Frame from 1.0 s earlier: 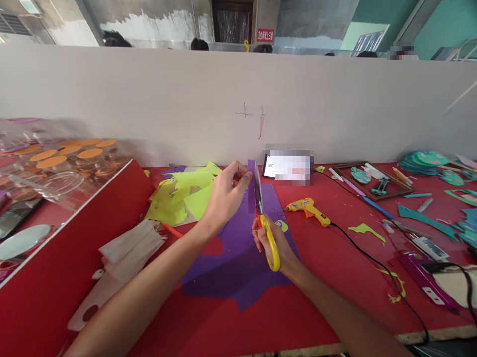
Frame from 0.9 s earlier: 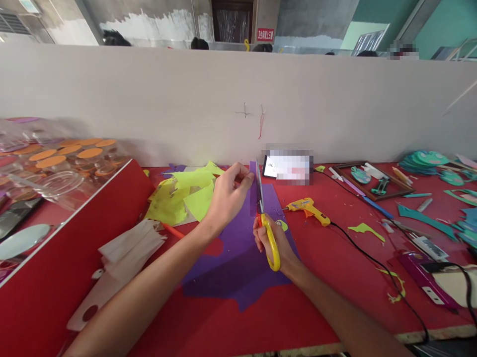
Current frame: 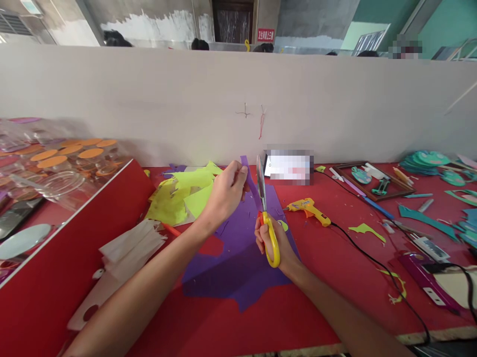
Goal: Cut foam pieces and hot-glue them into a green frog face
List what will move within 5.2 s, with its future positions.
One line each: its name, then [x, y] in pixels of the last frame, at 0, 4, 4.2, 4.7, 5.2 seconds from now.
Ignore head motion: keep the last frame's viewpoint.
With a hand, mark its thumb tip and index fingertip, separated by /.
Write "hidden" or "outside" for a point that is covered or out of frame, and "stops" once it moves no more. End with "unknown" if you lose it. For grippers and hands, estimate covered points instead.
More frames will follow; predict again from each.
purple foam strip: [250, 181] [247, 157] [247, 157] [244, 156] [251, 160]
right hand: [259, 222]/[257, 230] [253, 228]/[254, 235] [252, 229]/[254, 236] [250, 231]/[255, 239] [254, 227]/[256, 234]

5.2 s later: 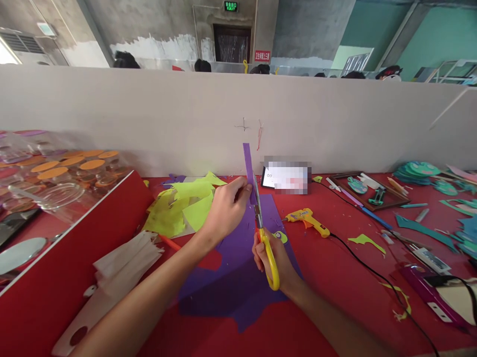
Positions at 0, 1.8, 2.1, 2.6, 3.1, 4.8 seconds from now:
purple foam strip: [250, 173] [252, 182] [250, 182] [248, 182] [253, 189] [245, 181]

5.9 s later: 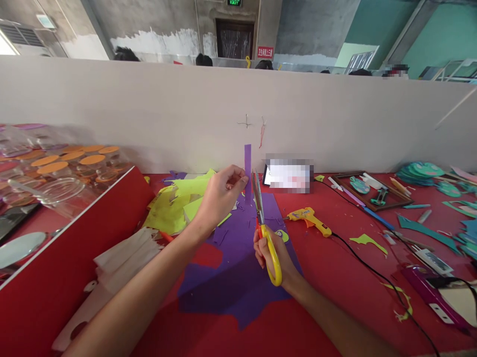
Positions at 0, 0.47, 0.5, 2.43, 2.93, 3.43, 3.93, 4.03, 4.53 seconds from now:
purple foam strip: [248, 174] [252, 181] [252, 180] [251, 173] [258, 181] [261, 186] [259, 185] [256, 186] [252, 187]
left hand: [246, 178]/[245, 184] [249, 182]/[244, 195] [250, 183]/[245, 194] [251, 180]/[250, 190] [256, 188]/[253, 198] [259, 194]/[257, 203] [254, 179]/[250, 192] [253, 178]/[249, 190] [248, 182]/[246, 192]

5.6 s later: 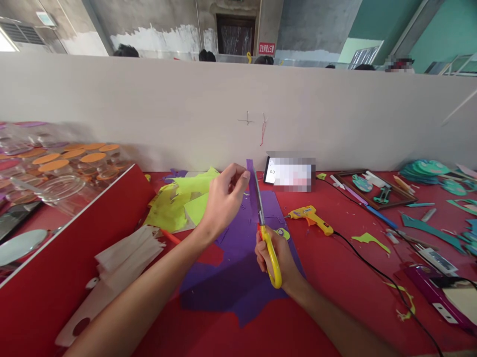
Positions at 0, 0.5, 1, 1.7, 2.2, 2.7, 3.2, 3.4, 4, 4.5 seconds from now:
purple foam strip: [253, 186] [250, 188] [258, 195] [255, 189] [247, 184] [251, 178] [248, 176] [250, 178] [257, 186] [256, 185]
left hand: [248, 174]/[246, 185] [247, 176]/[241, 188] [254, 184]/[248, 195] [252, 182]/[246, 193] [248, 180]/[244, 188] [249, 179]/[252, 170] [247, 176]/[244, 161] [248, 174]/[248, 178] [254, 183]/[251, 192] [253, 183]/[251, 191]
right hand: [253, 239]/[259, 245] [249, 240]/[258, 245] [259, 235]/[256, 242] [265, 233]/[256, 238] [264, 232]/[256, 239] [264, 231]/[256, 238] [261, 232]/[254, 241] unknown

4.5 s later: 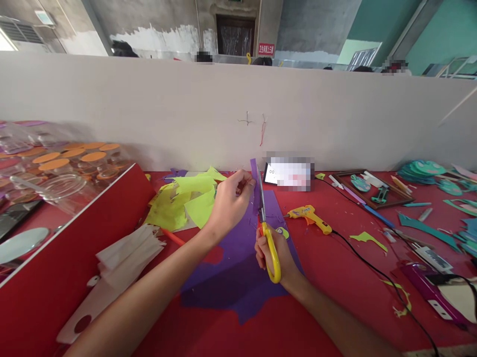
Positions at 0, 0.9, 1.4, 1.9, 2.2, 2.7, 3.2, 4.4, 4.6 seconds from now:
purple foam strip: [256, 184] [256, 186] [253, 188] [256, 192] [257, 193] [257, 193] [245, 173] stops
left hand: [253, 182]/[251, 191] [253, 177]/[250, 190] [250, 178]/[248, 190] [254, 183]/[247, 194] [254, 185]/[250, 195] [253, 184]/[249, 194] [249, 179]/[245, 175] [246, 174]/[246, 180] [245, 175]/[248, 181]

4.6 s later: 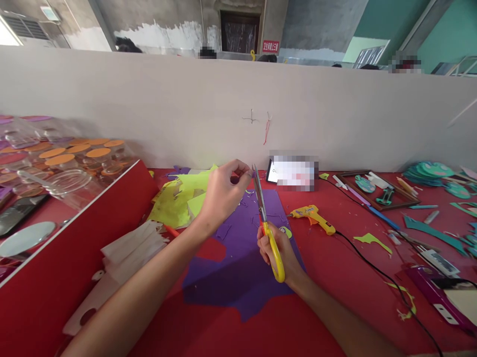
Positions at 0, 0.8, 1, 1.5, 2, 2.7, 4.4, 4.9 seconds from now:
purple foam strip: [251, 174] [251, 174] [251, 174] [248, 169] [245, 164] [246, 164] [253, 173] [254, 177]
left hand: [249, 173]/[252, 179] [250, 176]/[254, 181] [250, 175]/[253, 181] [246, 170]/[253, 168] [243, 159]/[243, 170] [250, 170]/[250, 164] [249, 172]/[251, 178] [249, 175]/[250, 182]

